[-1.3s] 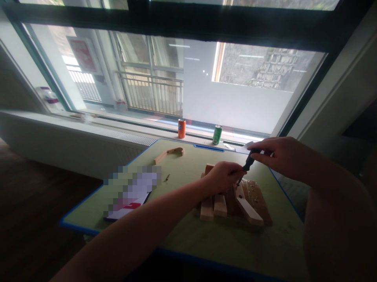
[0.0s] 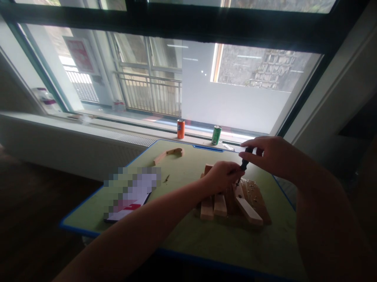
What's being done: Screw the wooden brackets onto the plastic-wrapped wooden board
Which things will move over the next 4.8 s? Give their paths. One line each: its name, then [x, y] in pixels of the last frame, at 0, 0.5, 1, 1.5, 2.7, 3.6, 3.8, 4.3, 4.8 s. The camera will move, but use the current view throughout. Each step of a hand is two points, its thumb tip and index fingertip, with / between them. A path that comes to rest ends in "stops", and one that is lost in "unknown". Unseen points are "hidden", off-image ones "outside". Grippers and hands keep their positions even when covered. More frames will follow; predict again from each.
black-handled screwdriver: [244, 164] [249, 164] [245, 162] [245, 164] [250, 169] [247, 168] [246, 167] [245, 168] [248, 168]
left hand: [246, 174]/[242, 178] [247, 177]/[246, 176] [248, 176]/[245, 175] [247, 175]/[244, 180] [238, 179]/[239, 183] [237, 180]/[237, 185] [237, 180]/[236, 185] [236, 180]/[236, 185] [245, 175]/[244, 173]
right hand: [244, 155]/[243, 152] [247, 154]/[262, 161] [245, 149]/[252, 156] [244, 155]/[243, 154] [247, 167]/[252, 170] [243, 162]/[250, 167] [243, 161]/[248, 167] [244, 161]/[247, 166] [250, 158]/[249, 161]

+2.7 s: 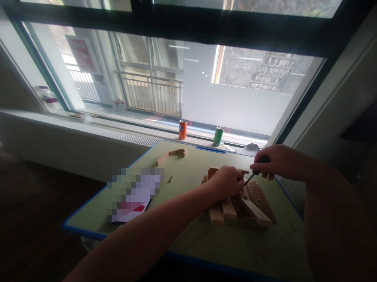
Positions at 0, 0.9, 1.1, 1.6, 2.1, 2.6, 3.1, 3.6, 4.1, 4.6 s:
left hand: [243, 181]/[244, 185] [241, 182]/[241, 187] [241, 182]/[241, 187] [241, 182]/[241, 187] [250, 177]/[249, 175] [252, 180]/[251, 180] [252, 181]/[252, 178] [254, 181]/[252, 179] [252, 178]/[252, 180] [251, 179]/[252, 180]
right hand: [252, 169]/[257, 172] [249, 164]/[255, 169] [248, 163]/[253, 168] [249, 163]/[252, 168] [256, 160]/[255, 163] [247, 163]/[257, 169] [257, 163]/[253, 165] [256, 159]/[268, 172] [259, 161]/[261, 162] [264, 164]/[260, 159]

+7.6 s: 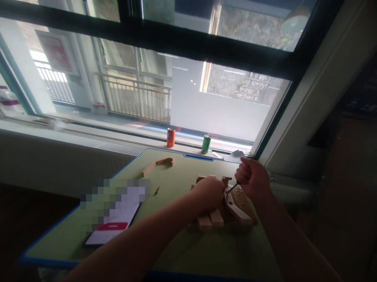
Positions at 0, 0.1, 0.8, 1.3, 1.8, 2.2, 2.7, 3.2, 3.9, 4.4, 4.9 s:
black-handled screwdriver: [237, 183] [236, 183] [231, 183] [228, 184] [229, 181] [226, 179] [225, 170] [235, 174] [232, 172] [233, 173] [234, 170]
left hand: [224, 192]/[221, 194] [225, 193]/[221, 196] [224, 194]/[221, 198] [223, 192]/[221, 197] [225, 191]/[220, 193] [223, 190]/[221, 191] [223, 191]/[220, 191] [222, 191]/[219, 195] [223, 191]/[220, 195] [225, 191]/[224, 193] [240, 178]/[231, 174]
right hand: [242, 157]/[252, 170] [240, 157]/[251, 170] [230, 157]/[239, 168] [223, 158]/[228, 171] [225, 153]/[232, 163] [220, 153]/[228, 162] [227, 168]/[219, 163] [234, 169]/[240, 172] [233, 165]/[228, 159] [234, 165]/[234, 165] [233, 159]/[240, 168]

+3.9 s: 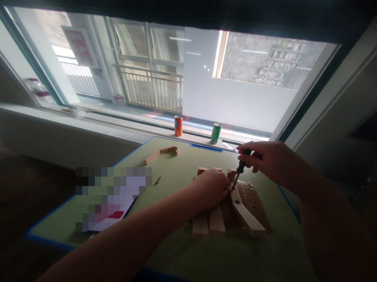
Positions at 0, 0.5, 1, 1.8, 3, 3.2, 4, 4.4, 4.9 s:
black-handled screwdriver: [241, 167] [242, 168] [244, 164] [248, 170] [243, 165] [242, 166] [241, 169] [247, 167] [241, 170]
left hand: [229, 189]/[225, 193] [231, 189]/[229, 191] [252, 176]/[240, 169] [249, 180]/[246, 179] [249, 177]/[248, 169] [251, 178]/[243, 169] [245, 179]/[244, 178] [246, 181]/[243, 180] [244, 179]/[246, 177]
right hand: [243, 158]/[237, 150] [244, 159]/[244, 158] [243, 150]/[253, 162] [250, 162]/[250, 167] [250, 158]/[247, 162] [248, 159]/[250, 166] [243, 163]/[247, 166] [238, 165]/[246, 166] [239, 162]/[240, 164]

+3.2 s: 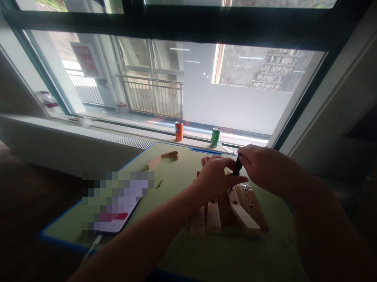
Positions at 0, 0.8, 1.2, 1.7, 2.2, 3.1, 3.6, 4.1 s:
left hand: [246, 178]/[239, 170] [240, 179]/[240, 178] [241, 181]/[239, 180] [240, 178]/[242, 178] [243, 182]/[242, 177] [239, 177]/[238, 177] stops
right hand: [242, 160]/[245, 167] [237, 164]/[242, 167] [233, 166]/[241, 167] [234, 163]/[236, 165] [232, 162]/[241, 171] [234, 158]/[242, 166] [232, 164]/[234, 165] [231, 168]/[229, 167]

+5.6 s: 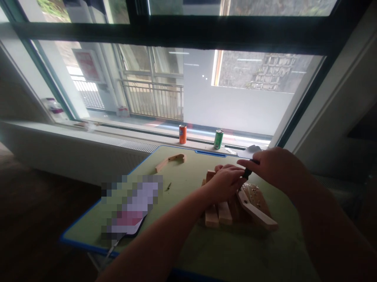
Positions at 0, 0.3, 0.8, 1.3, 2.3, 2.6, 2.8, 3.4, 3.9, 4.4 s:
black-handled screwdriver: [247, 172] [246, 171] [246, 173] [244, 171] [272, 206] hidden hidden hidden hidden hidden
plastic-wrapped wooden board with brackets: [236, 204] [236, 204] [236, 205] [237, 202] [235, 203] [232, 203] [230, 208] [229, 209] [231, 212] [233, 212]
left hand: [245, 180]/[248, 180] [248, 180]/[248, 176] [246, 181]/[250, 177] [243, 178]/[248, 174] [225, 176]/[225, 171] [226, 178]/[223, 174] [225, 180]/[225, 175] [208, 197]/[220, 172] [208, 200]/[217, 170] [213, 197]/[221, 186]
right hand: [242, 164]/[257, 168] [247, 164]/[250, 167] [242, 171]/[243, 169] [244, 166]/[248, 168] [252, 182]/[261, 189] [251, 190]/[262, 200] [254, 195]/[265, 206] [253, 215]/[255, 204] [251, 220]/[253, 207] [252, 218]/[255, 205]

